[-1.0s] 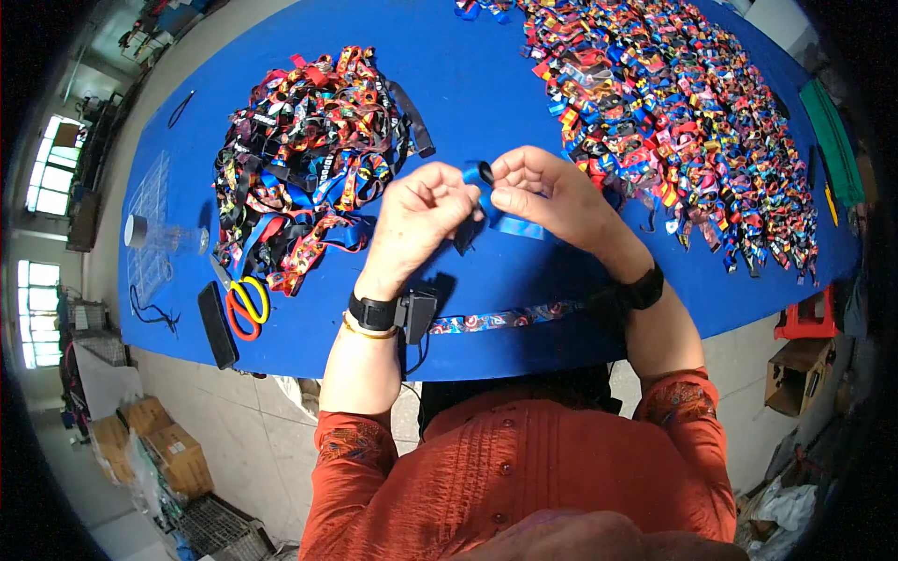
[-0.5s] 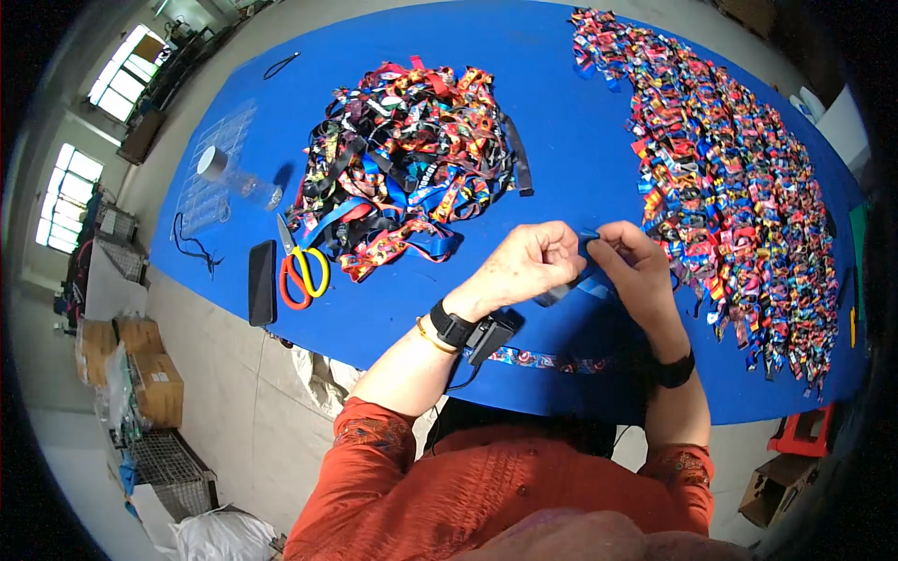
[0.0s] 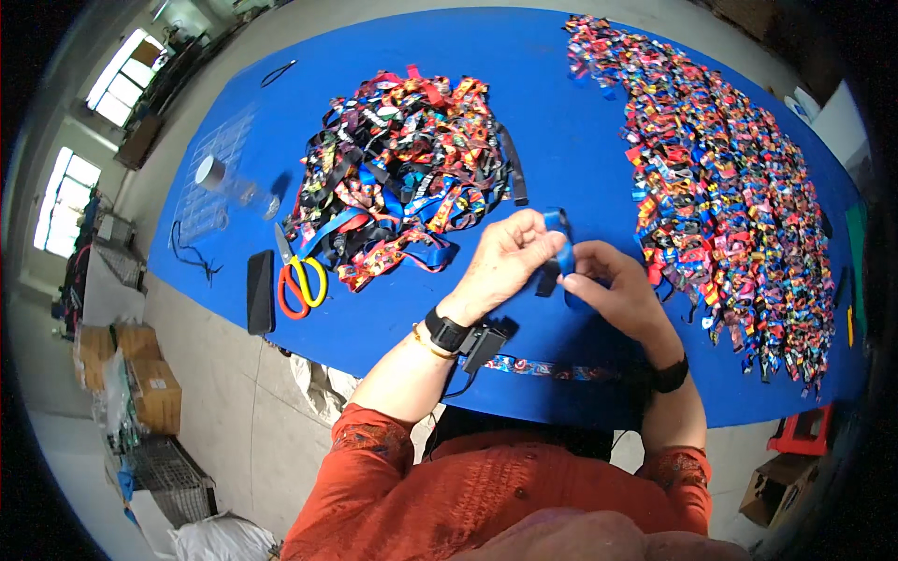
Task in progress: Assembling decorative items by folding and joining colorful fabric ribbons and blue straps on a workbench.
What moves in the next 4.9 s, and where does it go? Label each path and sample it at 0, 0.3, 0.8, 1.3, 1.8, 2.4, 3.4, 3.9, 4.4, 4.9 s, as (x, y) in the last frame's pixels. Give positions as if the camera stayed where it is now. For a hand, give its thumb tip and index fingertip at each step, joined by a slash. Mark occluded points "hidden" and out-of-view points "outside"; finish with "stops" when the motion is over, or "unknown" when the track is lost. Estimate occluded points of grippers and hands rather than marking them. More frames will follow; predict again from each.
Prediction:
blue and black ribbon strap: (560, 250) (542, 246) (550, 245) (547, 244) (543, 243) (553, 231) (554, 252) (559, 251) (557, 231) (558, 233)
left hand: (558, 240)/(550, 246) (533, 232)/(527, 236) (527, 226)/(530, 227) (517, 224)/(522, 222) (525, 233)/(532, 218) (525, 220)/(533, 213) (545, 237)/(548, 238) (549, 242)/(553, 236) (537, 229)/(540, 221) (540, 231)/(541, 222)
right hand: (568, 278)/(571, 262) (558, 279)/(556, 269) (562, 277)/(566, 248) (576, 273)/(573, 238) (584, 252)/(581, 226) (584, 245)/(596, 232) (585, 243)/(579, 233) (583, 238)/(577, 238) (597, 238)/(597, 236) (592, 241)/(596, 237)

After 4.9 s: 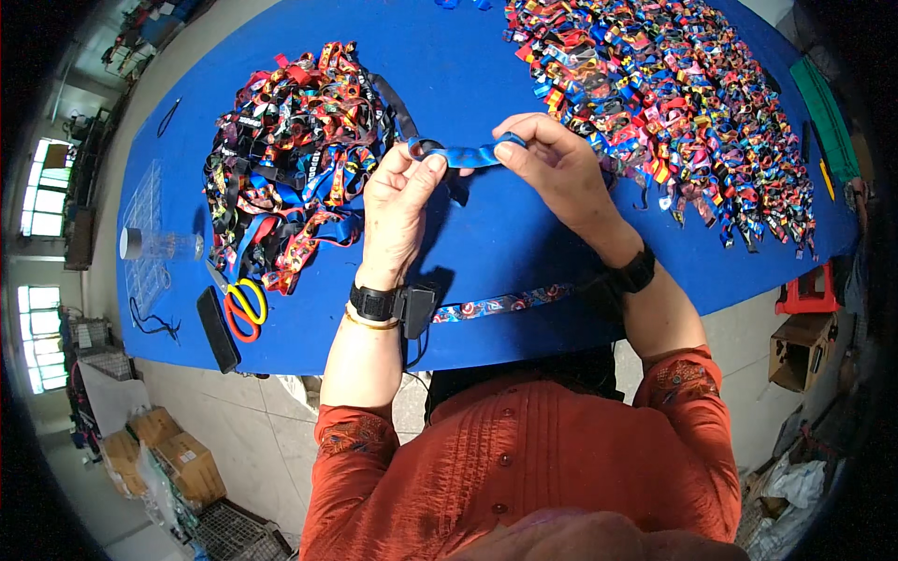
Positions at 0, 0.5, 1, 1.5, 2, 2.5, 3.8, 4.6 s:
blue and black ribbon strap: (460, 157) (463, 161) (464, 162) (463, 175) (464, 182) (466, 183) (475, 184) (471, 177)
left hand: (437, 161)/(437, 152) (440, 164)/(439, 155) (437, 161)/(440, 152) (446, 169)/(442, 152) (443, 168)/(444, 156) (450, 172)/(448, 154) (458, 179)/(452, 156) (446, 173)/(449, 160)
right hand: (503, 153)/(506, 148) (502, 154)/(499, 144) (504, 149)/(500, 140) (503, 153)/(498, 149) (494, 170)/(494, 152) (499, 167)/(486, 153) (494, 170)/(481, 145) (494, 171)/(498, 134)

